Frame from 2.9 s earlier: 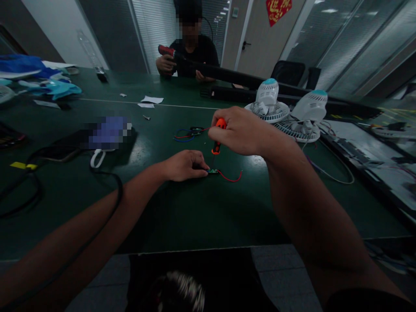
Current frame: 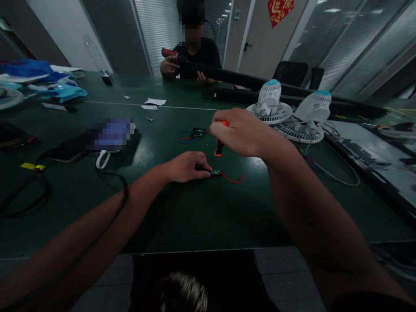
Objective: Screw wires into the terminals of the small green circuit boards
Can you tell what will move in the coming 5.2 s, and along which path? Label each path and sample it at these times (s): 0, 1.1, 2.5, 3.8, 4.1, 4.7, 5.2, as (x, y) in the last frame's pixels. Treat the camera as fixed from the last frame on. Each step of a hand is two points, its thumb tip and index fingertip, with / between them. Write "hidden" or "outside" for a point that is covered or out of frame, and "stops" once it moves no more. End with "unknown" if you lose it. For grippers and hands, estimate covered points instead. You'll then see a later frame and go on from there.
right hand: (212, 126)/(213, 138) (211, 128)/(213, 131) (204, 126)/(210, 134) (212, 130)/(213, 127) (212, 130)/(213, 129) (196, 124)/(214, 136) (211, 124)/(213, 129)

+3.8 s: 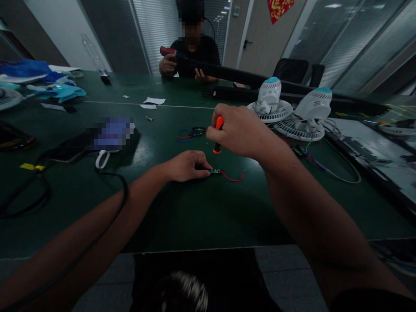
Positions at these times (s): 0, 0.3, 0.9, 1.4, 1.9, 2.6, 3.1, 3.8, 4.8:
left hand: (208, 174)/(210, 173) (208, 174)/(210, 173) (208, 175)/(210, 173) (208, 174)/(209, 173) (208, 174)/(210, 173) (208, 174)/(210, 173) (209, 175)/(210, 173) (220, 154)/(222, 151) (223, 154)/(223, 152)
right hand: (211, 129)/(212, 126) (211, 129)/(212, 127) (195, 123)/(213, 135) (210, 123)/(212, 128) (210, 126)/(211, 122) (210, 129)/(212, 122) (208, 127)/(211, 128) (208, 127)/(210, 127) (201, 129)/(214, 127)

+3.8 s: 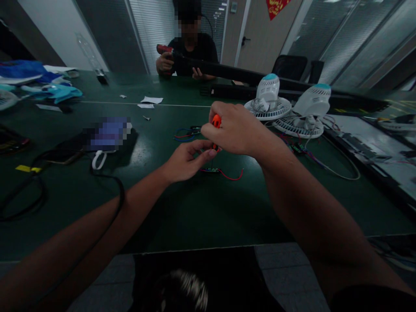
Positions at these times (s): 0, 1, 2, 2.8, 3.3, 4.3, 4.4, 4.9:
right hand: (205, 125)/(207, 125) (198, 127)/(211, 125) (207, 124)/(211, 122) (208, 128)/(207, 124) (200, 128)/(207, 121) (211, 121)/(213, 120) stops

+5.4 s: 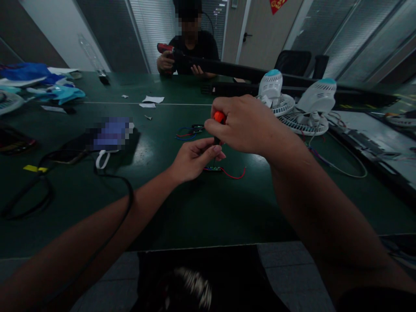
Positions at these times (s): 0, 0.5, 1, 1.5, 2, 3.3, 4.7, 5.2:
left hand: (225, 148)/(224, 154) (225, 150)/(224, 148) (228, 150)/(223, 144) (226, 147)/(222, 146) (223, 144)/(224, 147) (224, 148)/(219, 148) stops
right hand: (208, 123)/(212, 126) (198, 120)/(217, 121) (208, 120)/(214, 119) (208, 121)/(214, 122) (208, 122)/(211, 128) (201, 115)/(213, 121) (212, 119)/(209, 128) (201, 120)/(209, 124)

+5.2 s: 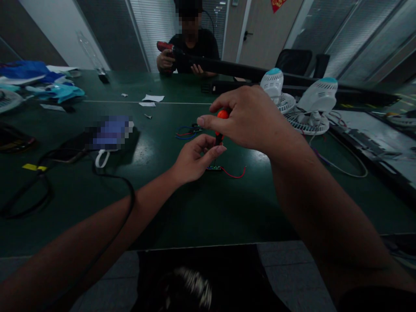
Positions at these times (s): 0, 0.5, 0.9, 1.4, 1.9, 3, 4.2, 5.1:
left hand: (226, 148)/(221, 147) (225, 149)/(212, 148) (225, 148)/(210, 146) (223, 146)/(213, 144) (222, 144)/(221, 145) (226, 150)/(213, 145) (223, 146)/(224, 147) (222, 151)/(219, 146)
right hand: (201, 118)/(210, 123) (204, 118)/(215, 120) (208, 117)/(213, 123) (210, 116)/(209, 120) (214, 117)/(207, 123) (208, 117)/(219, 118) (206, 115)/(214, 122) (211, 116)/(217, 114)

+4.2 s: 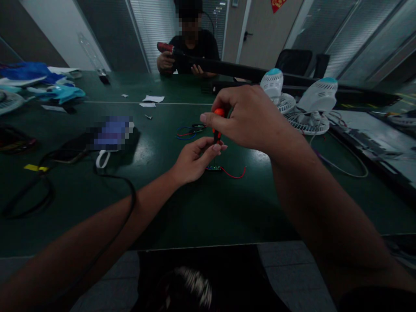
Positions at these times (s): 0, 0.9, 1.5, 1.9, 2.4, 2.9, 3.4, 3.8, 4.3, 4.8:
left hand: (223, 146)/(225, 147) (222, 151)/(219, 146) (211, 171)/(212, 166) (211, 172)/(210, 169) stops
right hand: (206, 115)/(215, 122) (212, 117)/(217, 114) (215, 118)/(212, 119) (200, 114)/(215, 125) (204, 114)/(216, 111) (215, 122)/(214, 102) (214, 122)/(216, 122) (202, 117)/(215, 126) (215, 124)/(214, 122) (210, 125)/(212, 126)

